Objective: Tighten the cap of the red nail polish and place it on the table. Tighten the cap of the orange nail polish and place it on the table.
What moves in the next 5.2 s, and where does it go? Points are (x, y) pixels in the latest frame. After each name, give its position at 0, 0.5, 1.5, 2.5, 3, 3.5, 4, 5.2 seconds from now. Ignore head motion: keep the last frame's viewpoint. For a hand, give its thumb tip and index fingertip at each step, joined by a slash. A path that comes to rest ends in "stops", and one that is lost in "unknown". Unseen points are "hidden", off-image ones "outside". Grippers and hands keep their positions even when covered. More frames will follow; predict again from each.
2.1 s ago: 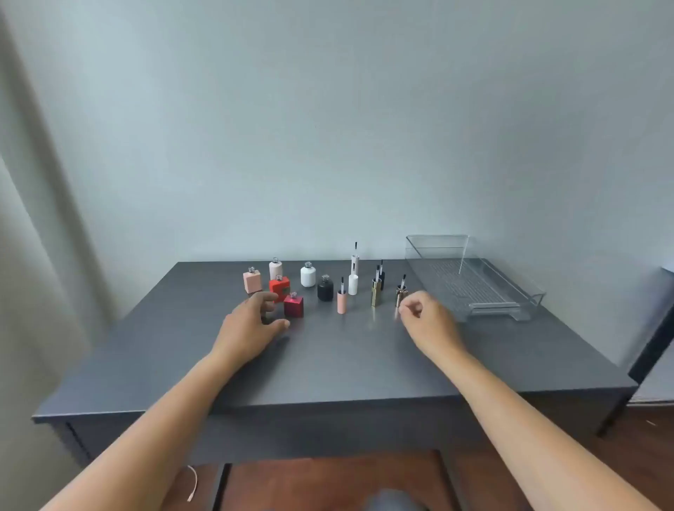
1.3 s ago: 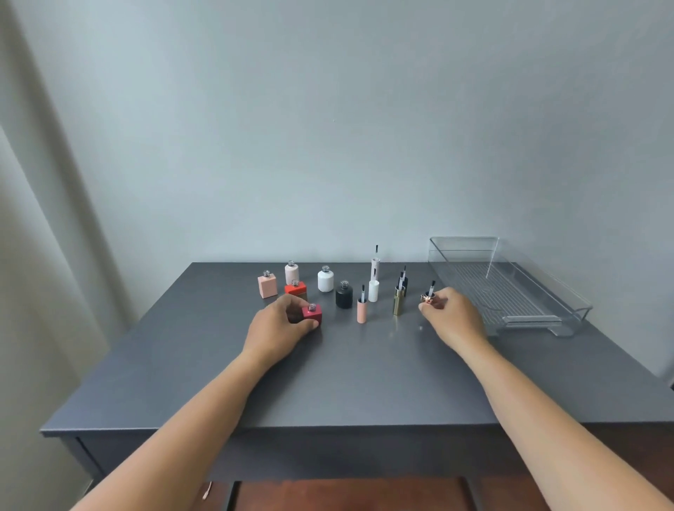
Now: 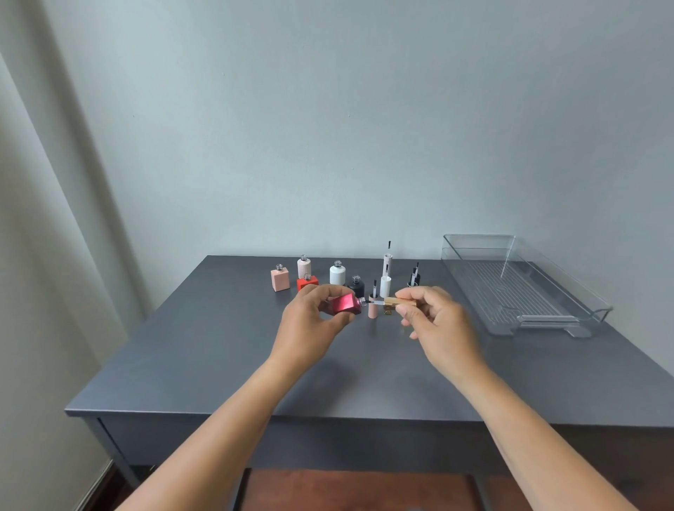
dark red nail polish bottle: (344, 305) (357, 308) (357, 308) (360, 309) (362, 314) (361, 330) (354, 326) (354, 335)
rose gold brush cap: (397, 303) (387, 305) (386, 308) (387, 310) (391, 316) (386, 333) (380, 323) (355, 312)
left hand: (351, 314)/(354, 295) (361, 319)/(359, 292) (361, 320)/(359, 304) (364, 321)/(362, 304) (365, 323)/(367, 301) (365, 335)/(366, 320) (359, 335)/(364, 323) (302, 315)/(312, 293)
right hand: (402, 308)/(396, 297) (399, 311)/(393, 290) (394, 309)/(394, 305) (397, 294)/(404, 325) (389, 315)/(386, 312) (387, 329)/(384, 338) (378, 319)/(380, 318) (412, 292)/(415, 295)

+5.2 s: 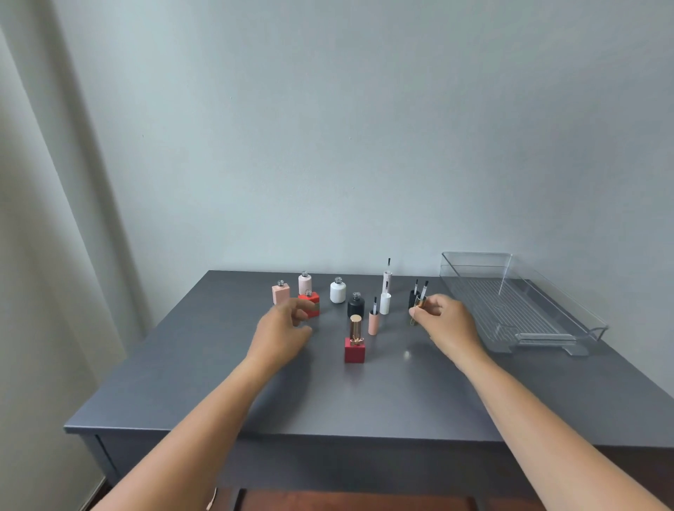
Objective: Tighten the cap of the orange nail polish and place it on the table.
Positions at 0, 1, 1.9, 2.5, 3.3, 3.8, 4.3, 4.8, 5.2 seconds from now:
orange nail polish bottle: (309, 305) (324, 293) (338, 297) (338, 294) (343, 301) (340, 298) (339, 297) (342, 298) (347, 299)
gold brush cap: (418, 309) (415, 282) (392, 292) (394, 289) (378, 296) (372, 293) (374, 292) (373, 296) (373, 299)
left hand: (304, 331)/(313, 309) (324, 298)/(322, 286) (347, 302)/(343, 286) (345, 300)/(347, 282) (350, 311)/(347, 295) (346, 307)/(344, 291) (347, 305)/(344, 289) (344, 300)/(346, 279) (344, 305)/(345, 289)
right hand: (412, 309)/(415, 313) (420, 292)/(414, 277) (402, 295)/(397, 284) (402, 290)/(395, 280) (390, 271)/(397, 306) (385, 283)/(389, 297) (382, 294)/(378, 285) (377, 302)/(376, 291) (378, 296)/(382, 313)

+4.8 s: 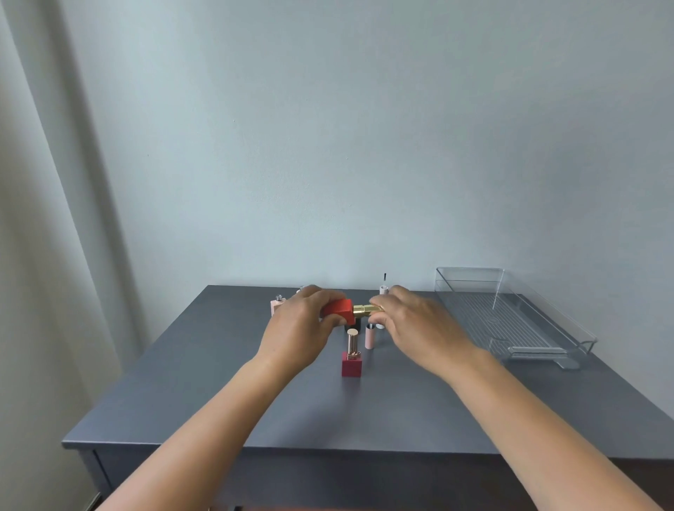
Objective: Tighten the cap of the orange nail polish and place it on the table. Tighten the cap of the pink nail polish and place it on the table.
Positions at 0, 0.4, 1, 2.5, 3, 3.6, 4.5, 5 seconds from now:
orange nail polish bottle: (339, 312) (344, 313) (324, 319) (326, 355) stops
gold brush cap: (369, 310) (369, 313) (334, 298) (327, 327) stops
square pink nail polish bottle: (277, 306) (277, 306) (277, 306) (277, 306) (277, 304) (297, 281) (303, 283) (313, 281)
pink brush cap: (370, 338) (370, 338) (370, 338) (382, 325) (388, 314) (379, 288) (357, 281) (355, 280)
left hand: (341, 314)/(343, 294) (341, 319)/(342, 304) (324, 328)/(319, 317) (285, 313)/(265, 293) (285, 307)/(273, 303) (310, 291)/(310, 278) (324, 296)/(325, 274) (328, 293)/(323, 274)
right hand: (373, 316)/(372, 305) (373, 310)/(378, 327) (383, 305)/(381, 300) (379, 320)/(380, 326) (386, 316)/(382, 315) (384, 290)/(381, 279) (367, 279)/(361, 271) (370, 285)/(364, 268)

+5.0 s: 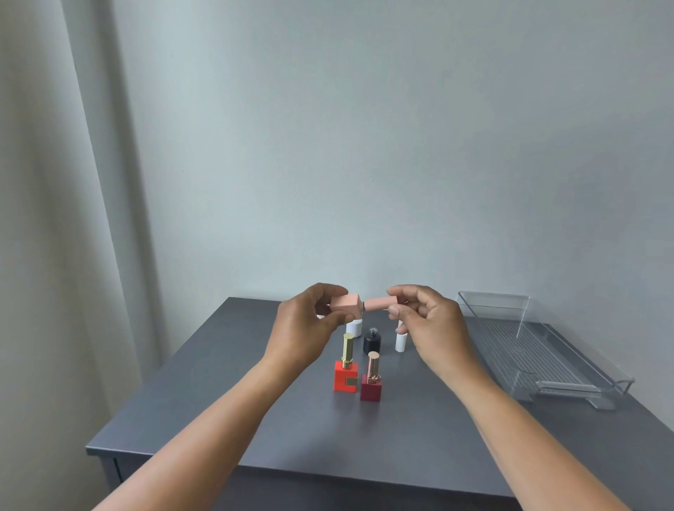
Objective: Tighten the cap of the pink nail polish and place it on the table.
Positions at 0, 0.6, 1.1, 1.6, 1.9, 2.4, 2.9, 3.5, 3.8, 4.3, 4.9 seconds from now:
square pink nail polish bottle: (345, 307) (348, 310) (347, 310) (347, 311) (350, 310) (350, 311) (351, 319) (354, 312) (349, 310) (335, 316) (317, 359)
pink brush cap: (380, 303) (383, 309) (378, 309) (381, 310) (380, 311) (382, 312) (383, 318) (383, 312) (379, 310) (357, 299) (318, 334)
left hand: (350, 314)/(347, 295) (351, 322)/(348, 303) (350, 320)/(346, 302) (350, 322)/(347, 304) (354, 322)/(351, 303) (353, 323)/(350, 304) (356, 328)/(353, 307) (358, 313)/(350, 300) (356, 314)/(352, 295) (345, 321)/(340, 314) (319, 364)/(317, 351)
right hand: (394, 308)/(389, 291) (399, 283)/(394, 331) (388, 300)/(384, 310) (379, 312)/(383, 296) (388, 297)/(387, 319) (383, 315)/(383, 308) (379, 320)/(375, 305) (385, 304)/(375, 315) (376, 302)/(368, 308) (402, 292)/(392, 292) (407, 346)/(411, 334)

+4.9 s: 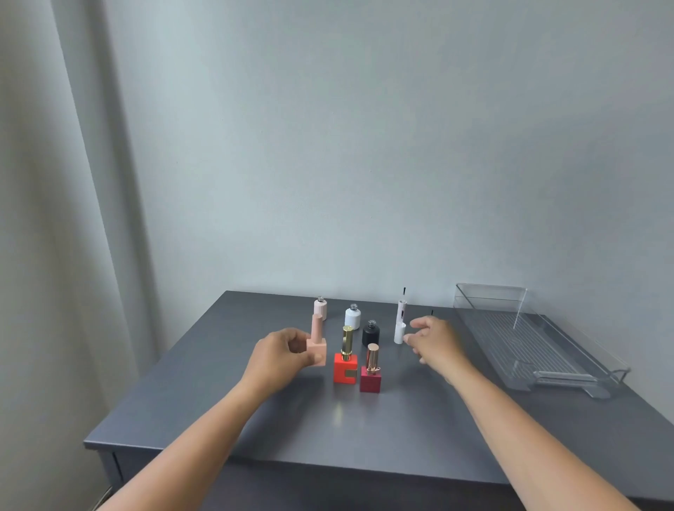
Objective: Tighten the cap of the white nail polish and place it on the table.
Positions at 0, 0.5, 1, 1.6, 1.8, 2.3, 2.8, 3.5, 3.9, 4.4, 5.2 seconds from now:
white nail polish bottle: (353, 318) (353, 318) (353, 318) (353, 318) (353, 315) (349, 294) (337, 278) (334, 289) (345, 296) (356, 294) (359, 303)
white brush cap: (399, 333) (397, 333) (406, 329) (401, 312) (400, 306) (405, 289) (390, 270) (387, 285) (391, 288) (389, 291) (390, 299)
left hand: (318, 356)/(315, 344) (317, 370)/(317, 355) (291, 330)/(304, 313) (347, 324)/(343, 308) (353, 325)/(351, 313) (353, 310)/(347, 296) (346, 292)/(348, 274) (346, 300)/(350, 275) (354, 311)/(346, 287) (362, 308)/(361, 288) (365, 317)/(363, 297)
right hand: (405, 338)/(409, 327) (396, 333)/(398, 328) (403, 328)/(408, 329) (398, 322)/(403, 319) (398, 319)/(403, 316) (412, 299)/(401, 292) (399, 273)/(394, 271) (390, 282)/(387, 272) (394, 291)/(394, 273) (395, 283)/(391, 286) (396, 295)/(397, 299)

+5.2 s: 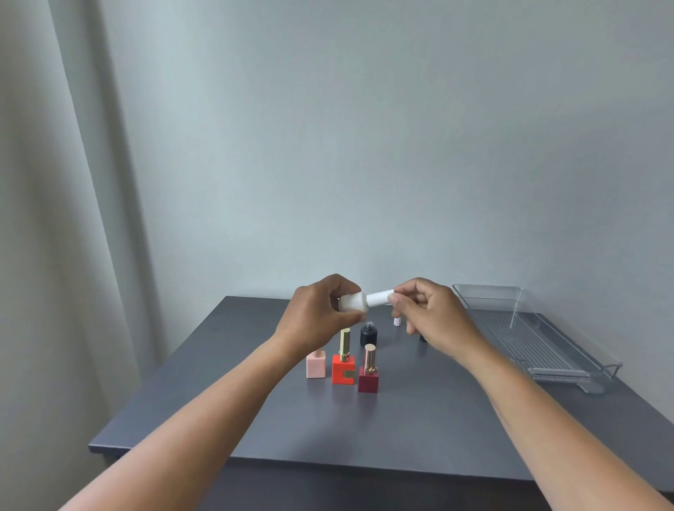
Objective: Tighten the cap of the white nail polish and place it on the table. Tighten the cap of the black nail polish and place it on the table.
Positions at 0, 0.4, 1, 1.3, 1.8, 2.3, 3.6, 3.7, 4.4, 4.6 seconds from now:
white nail polish bottle: (353, 303) (353, 305) (357, 310) (352, 311) (353, 310) (355, 313) (320, 365) (319, 375) (324, 386) (323, 385)
white brush cap: (380, 298) (382, 302) (385, 308) (380, 306) (379, 306) (383, 308) (321, 341) (319, 352) (325, 361) (324, 361)
left hand: (361, 318)/(359, 298) (360, 319)/(358, 298) (365, 324)/(362, 300) (362, 325)/(359, 302) (364, 325)/(359, 303) (367, 327)/(364, 303) (328, 372)/(321, 358) (328, 383)/(321, 371) (333, 396)/(333, 380) (329, 395)/(321, 367)
right hand: (391, 296)/(392, 300) (388, 282)/(394, 315) (392, 286)/(399, 326) (381, 304)/(387, 300) (384, 296)/(386, 304) (384, 305)/(379, 306) (424, 324)/(427, 326) (421, 332)/(431, 327) (422, 332)/(427, 343) (422, 333)/(430, 345)

